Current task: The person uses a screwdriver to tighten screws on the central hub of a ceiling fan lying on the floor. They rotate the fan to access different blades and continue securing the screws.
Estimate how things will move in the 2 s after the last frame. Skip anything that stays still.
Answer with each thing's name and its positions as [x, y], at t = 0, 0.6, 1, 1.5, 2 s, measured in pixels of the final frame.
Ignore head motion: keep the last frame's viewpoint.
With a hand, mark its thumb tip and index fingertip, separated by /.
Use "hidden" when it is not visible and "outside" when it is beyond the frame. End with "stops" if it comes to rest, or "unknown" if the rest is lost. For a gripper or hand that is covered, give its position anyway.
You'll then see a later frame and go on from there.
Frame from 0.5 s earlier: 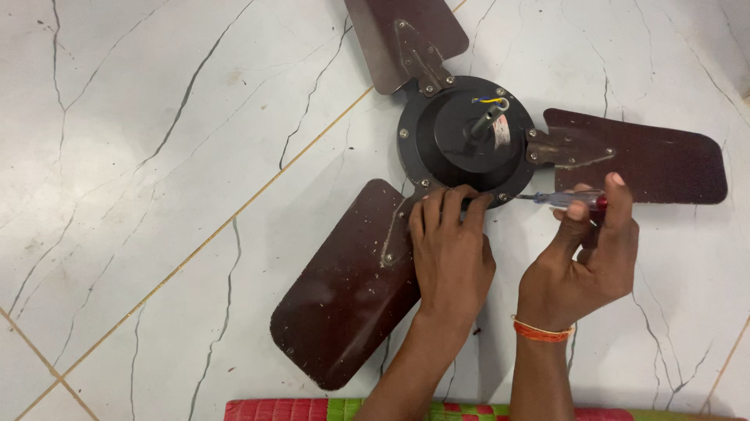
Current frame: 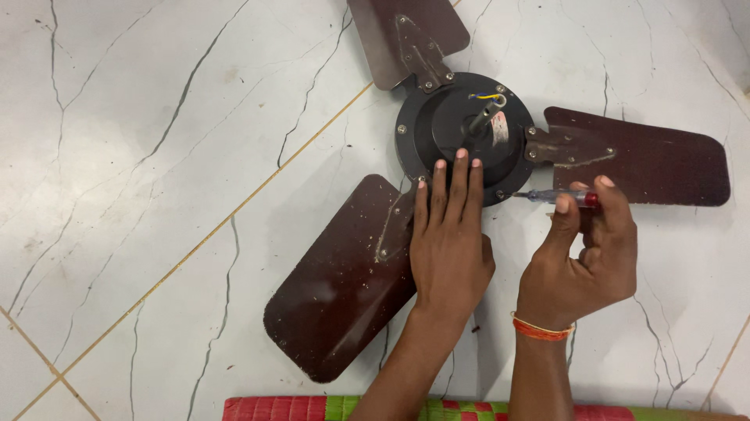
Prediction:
right hand: [568, 192]/[602, 177] [580, 202]/[619, 200] [593, 207]/[610, 196] [581, 202]/[608, 201] [584, 198]/[608, 208]

